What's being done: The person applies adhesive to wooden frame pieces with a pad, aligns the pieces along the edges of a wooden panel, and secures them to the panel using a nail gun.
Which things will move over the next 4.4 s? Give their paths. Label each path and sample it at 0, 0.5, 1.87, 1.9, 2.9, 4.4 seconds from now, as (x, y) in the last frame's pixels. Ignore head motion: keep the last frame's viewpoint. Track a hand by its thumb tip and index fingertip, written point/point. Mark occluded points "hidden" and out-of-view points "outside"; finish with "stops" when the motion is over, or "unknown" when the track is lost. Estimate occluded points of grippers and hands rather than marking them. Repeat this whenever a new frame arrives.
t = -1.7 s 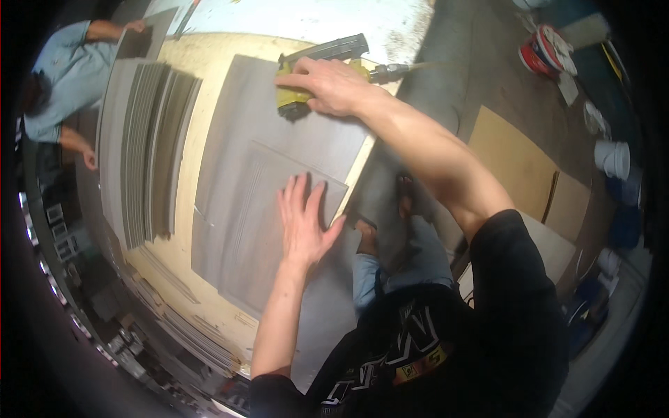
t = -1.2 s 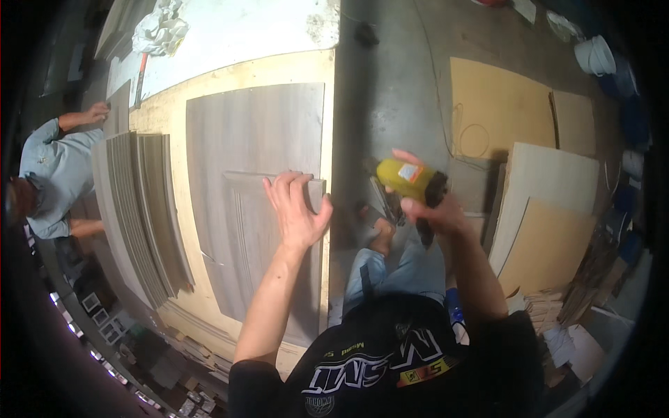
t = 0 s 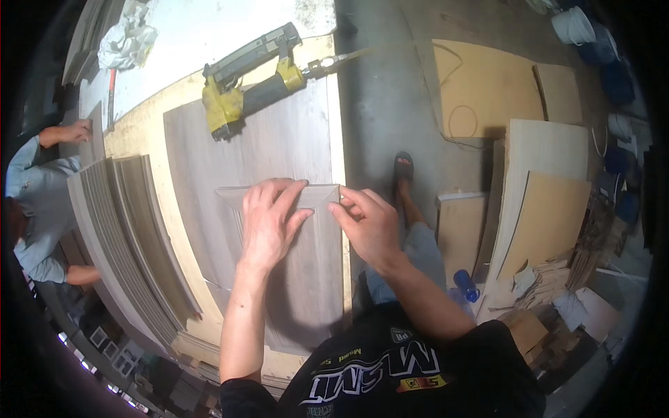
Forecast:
grey framed wooden panel: (284, 266) (282, 272) (268, 277) (267, 278) (267, 289) (305, 294)
yellow pneumatic nail gun: (249, 89) (249, 89) (426, 176) (426, 184) (388, 229) (468, 170)
left hand: (309, 215)/(302, 184) (309, 220)/(304, 189) (327, 212)/(306, 187) (326, 212)/(306, 187) (334, 220)/(305, 199) (442, 244)/(407, 212)
right hand: (334, 208)/(341, 191) (333, 215)/(339, 196) (428, 200)/(403, 141) (435, 209)/(408, 157) (392, 254)/(374, 219) (523, 161)/(473, 115)

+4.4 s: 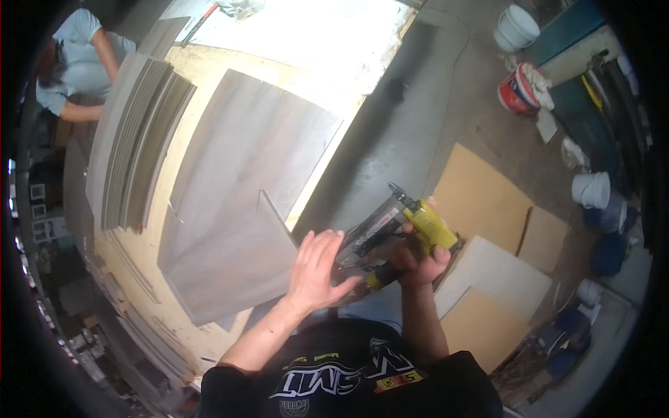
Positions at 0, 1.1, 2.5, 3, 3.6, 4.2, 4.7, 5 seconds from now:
yellow pneumatic nail gun: (402, 235) (420, 222) (356, 327) (336, 317) (336, 342) (373, 325) (364, 313) (358, 311)
copper-colored nail strip: hidden hidden (144, 223) (175, 271) (279, 356) (322, 349) (316, 338) (286, 333)
left hand: (355, 278)/(342, 236) (267, 315)/(259, 303) (143, 229)/(145, 228) (172, 280)/(175, 268) (267, 362)/(270, 355) (306, 356)/(312, 346) (301, 346)/(312, 332) (281, 343)/(285, 324)
right hand: (444, 247)/(428, 200) (415, 239)/(408, 211) (351, 320)/(362, 303) (321, 345)/(346, 298) (377, 377)/(345, 322) (418, 356)/(394, 301) (407, 342)/(378, 293) (403, 339)/(373, 282)

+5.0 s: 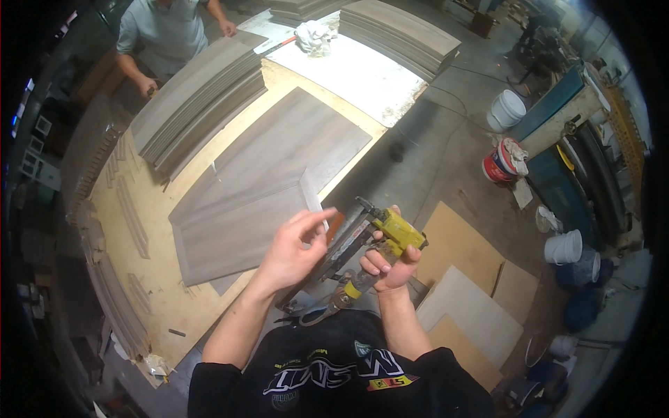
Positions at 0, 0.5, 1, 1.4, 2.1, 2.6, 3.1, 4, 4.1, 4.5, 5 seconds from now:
grey framed wooden panel: (246, 230) (246, 230) (246, 230) (246, 230) (246, 230) (253, 221) (248, 211) (246, 205) (246, 204) (245, 204) (235, 238)
yellow pneumatic nail gun: (376, 240) (369, 244) (372, 242) (376, 241) (385, 240) (384, 276) (342, 257) (328, 248) (326, 249) (326, 250) (349, 267)
copper-colored nail strip: (334, 225) (316, 221) (340, 229) (351, 226) hidden hidden hidden hidden hidden hidden hidden
left hand: (327, 235)/(336, 216) (312, 218)/(310, 197) (325, 235)/(330, 227) (340, 237)/(347, 225) (287, 227)/(292, 194) (311, 249)/(324, 227) (315, 216)/(325, 200) (315, 216)/(325, 202) (315, 216)/(324, 201) (315, 215)/(323, 201) (292, 289)/(299, 280)
right hand: (414, 248)/(393, 208) (408, 251)/(388, 210) (411, 251)/(390, 209) (413, 249)/(391, 208) (413, 248)/(395, 225) (382, 290)/(394, 265) (332, 270)/(347, 243) (318, 259)/(330, 236) (317, 258)/(328, 236) (315, 260)/(329, 235) (342, 277)/(353, 257)

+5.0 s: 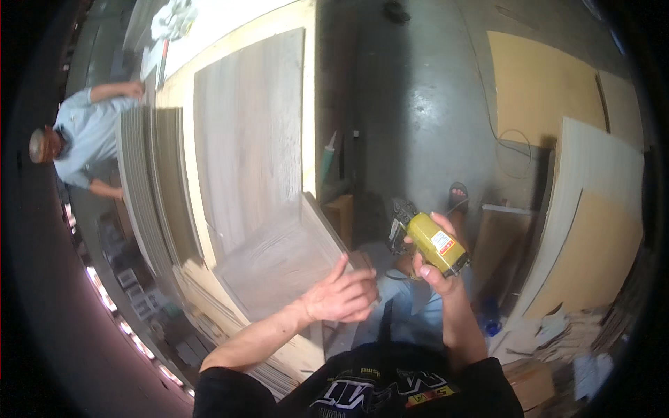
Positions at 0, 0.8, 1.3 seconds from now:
grey framed wooden panel: (287, 266) (278, 277) (277, 277)
yellow pneumatic nail gun: (429, 240) (389, 236) (381, 236)
left hand: (369, 307)/(369, 294) (331, 242)/(302, 221) (331, 243)/(302, 223)
right hand: (422, 269)/(428, 215) (396, 268)/(371, 216) (393, 266)/(364, 219)

